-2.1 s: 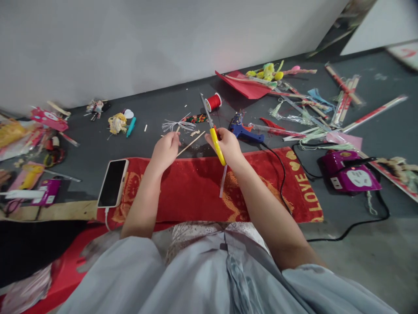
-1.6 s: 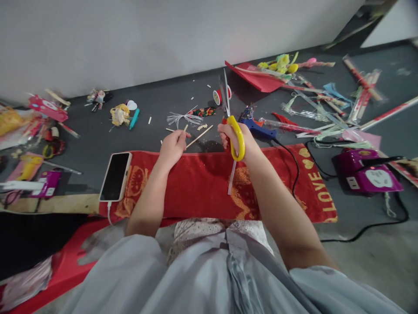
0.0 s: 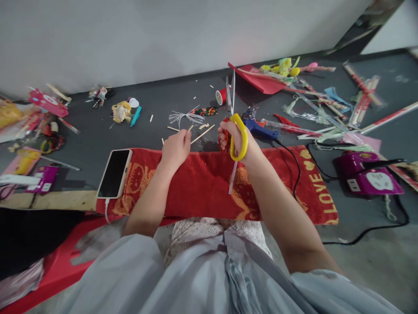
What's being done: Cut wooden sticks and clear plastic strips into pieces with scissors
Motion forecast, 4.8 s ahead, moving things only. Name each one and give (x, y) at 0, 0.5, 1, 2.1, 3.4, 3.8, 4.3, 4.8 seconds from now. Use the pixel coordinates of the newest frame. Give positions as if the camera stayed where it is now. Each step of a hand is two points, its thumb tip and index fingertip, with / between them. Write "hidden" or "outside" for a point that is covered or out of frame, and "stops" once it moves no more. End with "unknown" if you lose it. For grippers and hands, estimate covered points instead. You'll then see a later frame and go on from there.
yellow-handled scissors: (234, 119) (233, 119) (231, 120) (215, 136) (206, 143) stops
left hand: (188, 133)/(189, 138) (189, 133)/(190, 138) (188, 133)/(189, 138) (187, 123)/(191, 131) (193, 128)/(191, 138) (192, 128)/(190, 139) (189, 128)/(187, 142) (187, 128)/(187, 140)
right hand: (217, 120)/(221, 130) (215, 121)/(220, 132) (215, 124)/(218, 133) (202, 139)/(217, 143) (200, 144)/(211, 143) (202, 144)/(213, 145) stops

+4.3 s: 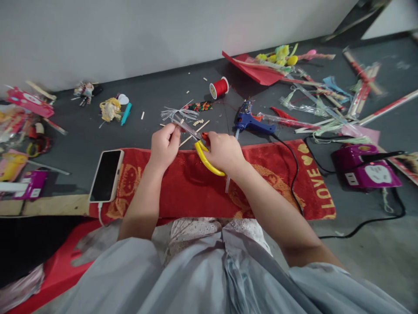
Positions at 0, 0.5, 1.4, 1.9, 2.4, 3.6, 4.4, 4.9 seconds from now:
short wooden stick: (180, 125) (180, 125) (185, 129) (184, 129) (184, 134) stops
left hand: (181, 126)/(180, 141) (179, 127)/(180, 138) (187, 129)/(183, 145) (187, 129)/(183, 144) (186, 136)/(181, 147) (186, 131)/(184, 145) stops

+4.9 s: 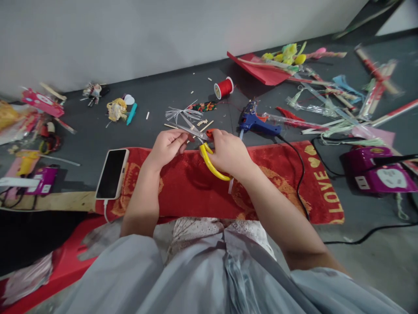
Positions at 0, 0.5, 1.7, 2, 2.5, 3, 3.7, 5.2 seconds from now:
left hand: (191, 133)/(189, 146) (191, 133)/(182, 151) (189, 139)/(185, 148) (188, 139)/(184, 149) (190, 139)/(187, 147) (192, 130)/(193, 138) (191, 130)/(192, 141) (192, 135)/(195, 142)

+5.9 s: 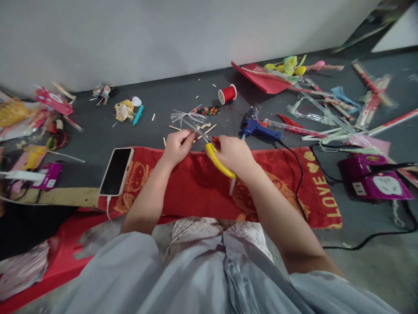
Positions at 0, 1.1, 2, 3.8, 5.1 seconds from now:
yellow-handled scissors: (209, 145) (214, 133) (222, 129) (222, 128) (205, 145)
short wooden stick: (195, 133) (189, 118) hidden (181, 121) (186, 128)
left hand: (197, 133)/(196, 144) (192, 120)/(191, 126) (202, 70)/(202, 72) (183, 125)/(188, 129) (188, 130)/(189, 139)
right hand: (207, 146)/(216, 149) (206, 136)/(216, 148) (212, 127)/(219, 139) (206, 129)/(218, 142) (193, 150)/(208, 148)

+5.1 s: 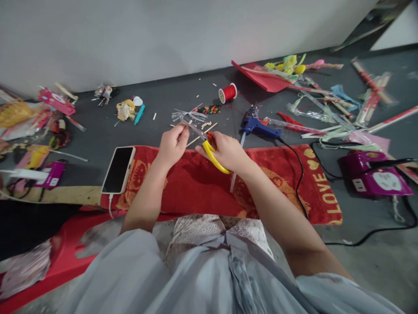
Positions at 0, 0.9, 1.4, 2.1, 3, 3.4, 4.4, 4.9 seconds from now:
short wooden stick: (187, 126) (187, 125) (190, 130) (193, 132) (195, 127) stops
left hand: (189, 128)/(190, 137) (189, 128)/(185, 141) (192, 131)/(185, 145) (196, 132)/(187, 147) (194, 132)/(195, 136) (194, 133)/(196, 138) (193, 134)/(194, 140) (194, 130)/(195, 139)
right hand: (194, 148)/(209, 146) (201, 145)/(213, 144) (199, 145)/(212, 140) (205, 147)/(213, 144) (204, 143)/(215, 141) (202, 144)/(213, 139) (211, 144)/(218, 143) (207, 145)/(215, 137)

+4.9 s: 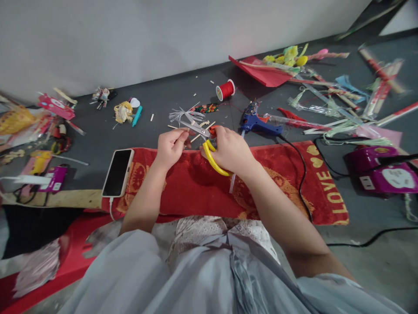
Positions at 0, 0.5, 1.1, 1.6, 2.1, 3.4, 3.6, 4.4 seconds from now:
right hand: (204, 146)/(212, 137) (200, 147)/(210, 136) (204, 146)/(213, 143) (207, 145)/(215, 145) (205, 144)/(213, 140) stops

